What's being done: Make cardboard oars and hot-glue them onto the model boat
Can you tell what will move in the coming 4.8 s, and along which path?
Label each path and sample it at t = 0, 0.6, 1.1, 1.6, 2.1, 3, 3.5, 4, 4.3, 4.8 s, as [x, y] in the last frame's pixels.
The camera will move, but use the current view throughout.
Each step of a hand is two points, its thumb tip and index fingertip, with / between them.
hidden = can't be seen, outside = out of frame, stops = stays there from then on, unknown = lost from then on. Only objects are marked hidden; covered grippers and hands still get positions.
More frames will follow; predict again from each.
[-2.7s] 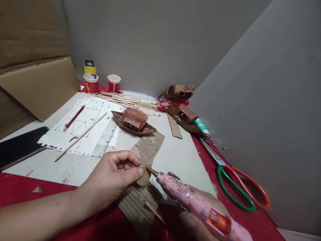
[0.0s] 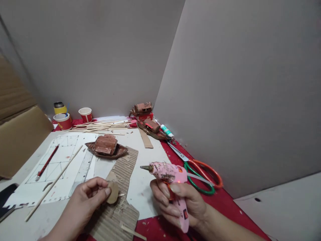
pink hot glue gun: [170, 175] [163, 186] [163, 181] [156, 201] [156, 206] [156, 215] [154, 219] [155, 214] [154, 216] [152, 215]
small rounded cardboard oar blade: [113, 192] [112, 189] [113, 187] [116, 197] [118, 199] stops
left hand: [114, 187]/[109, 191] [112, 185]/[108, 187] [112, 183]/[108, 183] [116, 191]/[111, 193] [118, 192]/[113, 195] [118, 193]/[113, 196] [116, 191]/[111, 194] [117, 190]/[112, 194] [117, 191]/[111, 195] [117, 193]/[112, 195]
right hand: [171, 188]/[168, 198] [152, 202]/[142, 192] [150, 192]/[138, 180] [145, 214]/[151, 217] unknown

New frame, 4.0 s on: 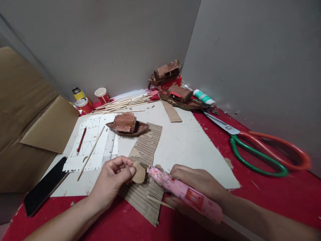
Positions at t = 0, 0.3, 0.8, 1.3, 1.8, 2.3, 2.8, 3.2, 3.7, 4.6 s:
pink hot glue gun: [184, 191] [182, 192] [180, 190] [178, 189] [179, 191] [180, 191] [178, 194] [180, 191] [182, 190] [181, 197]
right hand: [166, 194]/[175, 192] [165, 194]/[175, 191] [163, 192]/[175, 193] [163, 191]/[177, 193] [163, 191]/[173, 189] [161, 192]/[174, 193] [161, 197]/[174, 195] [163, 193]/[176, 191] [164, 196]/[176, 193] [165, 200]/[181, 204]

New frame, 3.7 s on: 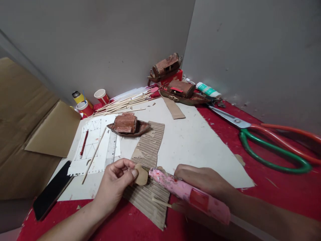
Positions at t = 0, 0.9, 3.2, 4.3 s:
pink hot glue gun: [189, 193] [187, 200] [186, 185] [192, 183]
small rounded cardboard oar blade: [141, 175] [141, 177] [137, 188] [137, 180]
left hand: [138, 169]/[136, 171] [139, 171]/[135, 173] [135, 184]/[135, 181] [135, 174]/[136, 175]
right hand: [169, 200]/[182, 196] [170, 204]/[188, 207] [175, 195]/[166, 196] [178, 190]/[168, 180]

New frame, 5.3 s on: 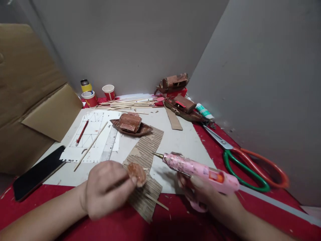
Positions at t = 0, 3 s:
left hand: [128, 184]/[139, 186] [138, 172]/[133, 171]

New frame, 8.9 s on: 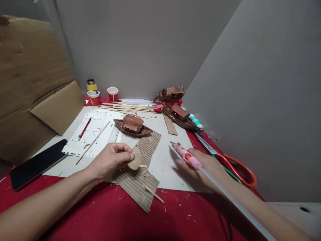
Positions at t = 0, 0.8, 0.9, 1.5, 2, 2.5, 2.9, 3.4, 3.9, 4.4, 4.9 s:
pink hot glue gun: hidden [184, 148] [185, 150] [188, 158] stops
small rounded cardboard oar blade: [134, 159] [134, 158] [135, 158] [135, 159] [138, 166] [143, 175] stops
short wooden stick: [154, 195] [154, 195] [154, 195] [154, 195] [167, 170] [157, 158] [154, 159] stops
left hand: [136, 157]/[132, 157] [136, 154]/[131, 155] [136, 154]/[132, 155] [137, 156]/[133, 157] [141, 162]/[136, 161] [147, 170]/[141, 170] [147, 171]/[141, 171] [148, 172]/[142, 170] stops

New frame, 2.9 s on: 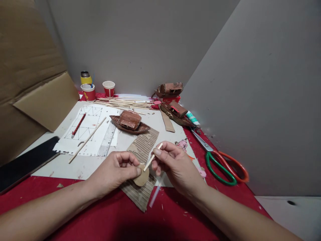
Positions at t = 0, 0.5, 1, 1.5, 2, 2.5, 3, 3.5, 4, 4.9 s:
small rounded cardboard oar blade: [142, 175] [142, 175] [142, 174] [142, 173] [142, 173] [141, 178] [141, 179] [140, 176] [141, 179] [132, 172]
short wooden stick: [153, 157] [152, 158] [152, 156] [152, 155] [153, 157] [151, 159] [151, 160] [150, 159] [149, 160] [147, 160]
left hand: [146, 171]/[139, 170] [147, 171]/[140, 169] [145, 170]/[139, 168] [145, 168]/[139, 167] [146, 170]/[142, 168] [147, 173]/[141, 171] [145, 172]/[142, 171] [146, 171]/[141, 169] [147, 175]/[140, 169] [138, 170]/[139, 164]
right hand: [153, 150]/[157, 154] [153, 149]/[157, 154] [153, 149]/[155, 153] [149, 154]/[149, 152] [148, 156]/[150, 157] [146, 160]/[149, 162] [146, 161]/[149, 164] [146, 160]/[148, 161] [144, 163]/[148, 168] [147, 157]/[149, 161]

